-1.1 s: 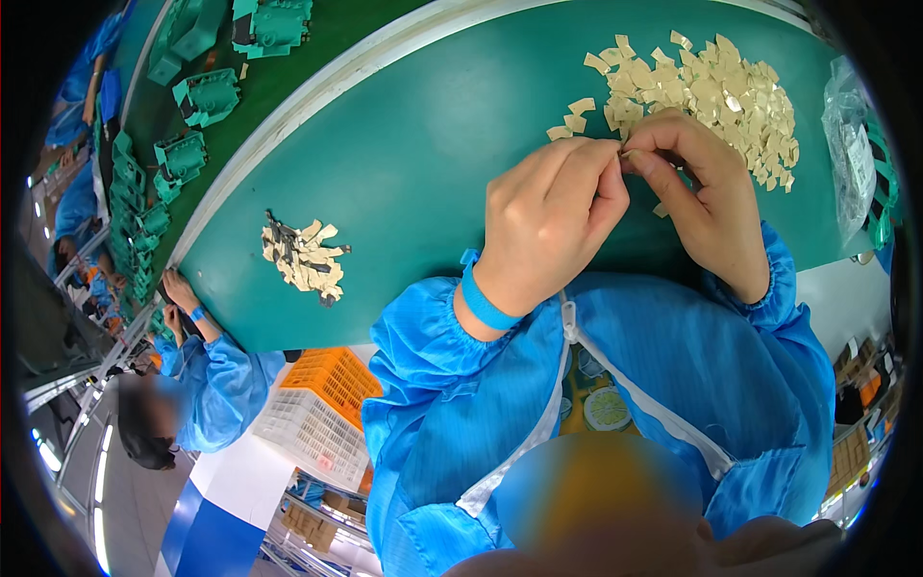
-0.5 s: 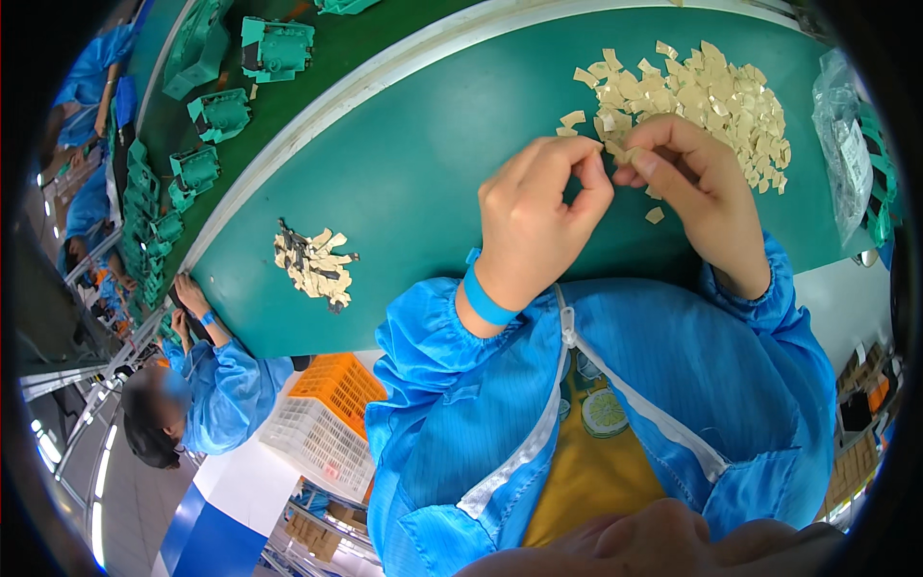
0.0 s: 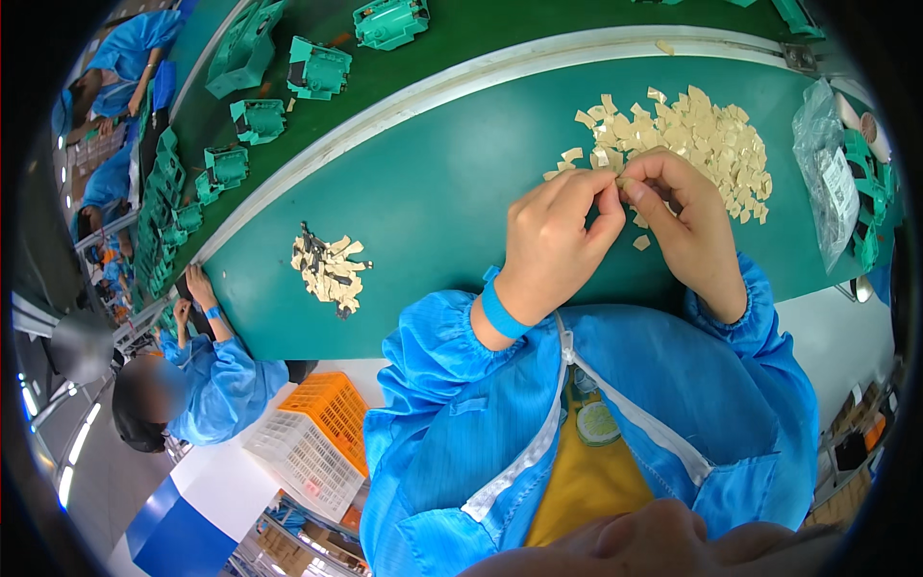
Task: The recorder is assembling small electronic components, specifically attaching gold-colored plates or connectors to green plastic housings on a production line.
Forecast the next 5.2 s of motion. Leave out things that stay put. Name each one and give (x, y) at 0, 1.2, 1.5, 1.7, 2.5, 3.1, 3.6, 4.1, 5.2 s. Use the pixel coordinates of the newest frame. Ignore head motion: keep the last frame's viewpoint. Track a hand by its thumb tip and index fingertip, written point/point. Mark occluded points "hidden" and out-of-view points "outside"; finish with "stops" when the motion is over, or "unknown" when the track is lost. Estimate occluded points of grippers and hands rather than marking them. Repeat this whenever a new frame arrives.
green plastic housing: hidden outside outside outside outside outside (507, 154) (484, 232) (480, 243)
small black adhesive strip: (620, 180) (644, 201) (646, 204) (648, 202) hidden hidden (503, 33) (518, 83) (559, 249)
beige backing paper piece: (620, 183) (645, 205) (646, 209) (647, 209) hidden hidden hidden hidden hidden
left hand: (609, 191)/(610, 182) (635, 214)/(635, 196) (635, 215)/(636, 202) (637, 215)/(640, 203) (628, 198)/(655, 177) (658, 182)/(674, 168) (508, 202)/(492, 178) (477, 247)/(451, 226) (525, 263)/(512, 210)
right hand: (633, 186)/(627, 181) (660, 206)/(657, 193) (661, 211)/(658, 201) (669, 193)/(666, 184) (658, 159)/(663, 183) outside (568, 173)/(513, 26) (552, 151)/(540, 88) (554, 254)/(571, 248)

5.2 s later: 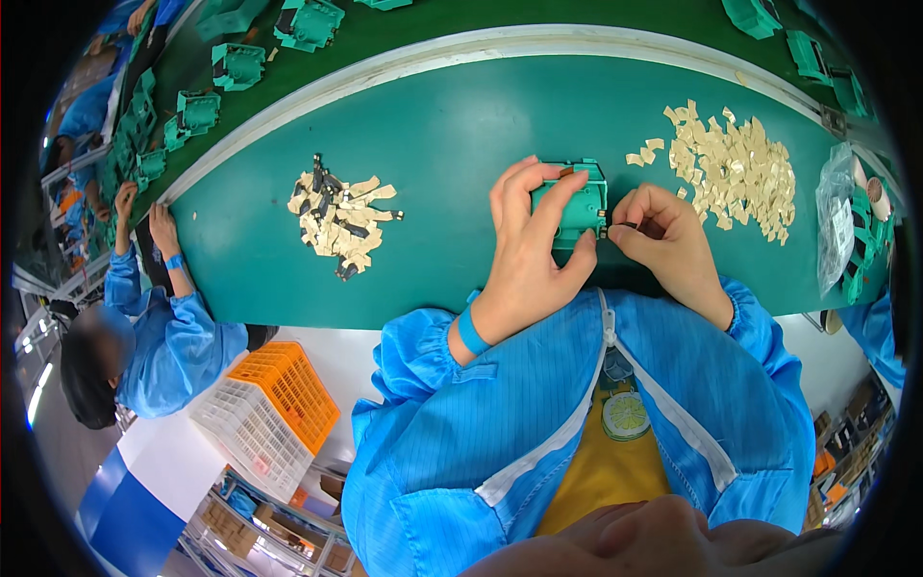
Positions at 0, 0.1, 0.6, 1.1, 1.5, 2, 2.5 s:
green plastic housing: (573, 203) (571, 203) (571, 203) (573, 202) (585, 209) (585, 218) (577, 218)
small black adhesive strip: (617, 228) (618, 225) (616, 224) (610, 222) (608, 225) (599, 242) (585, 247)
left hand: (578, 237)/(586, 179) (575, 236)/(583, 178) (579, 233)/(583, 180) (578, 233)/(581, 180) (584, 246)/(575, 177) (570, 263)/(565, 190) (557, 258)/(555, 191)
right hand: (611, 232)/(630, 229) (608, 232)/(627, 228) (607, 231)/(624, 229) (614, 227)/(626, 228) (615, 225)/(619, 227) (605, 249)/(607, 246) (597, 251)/(605, 249)

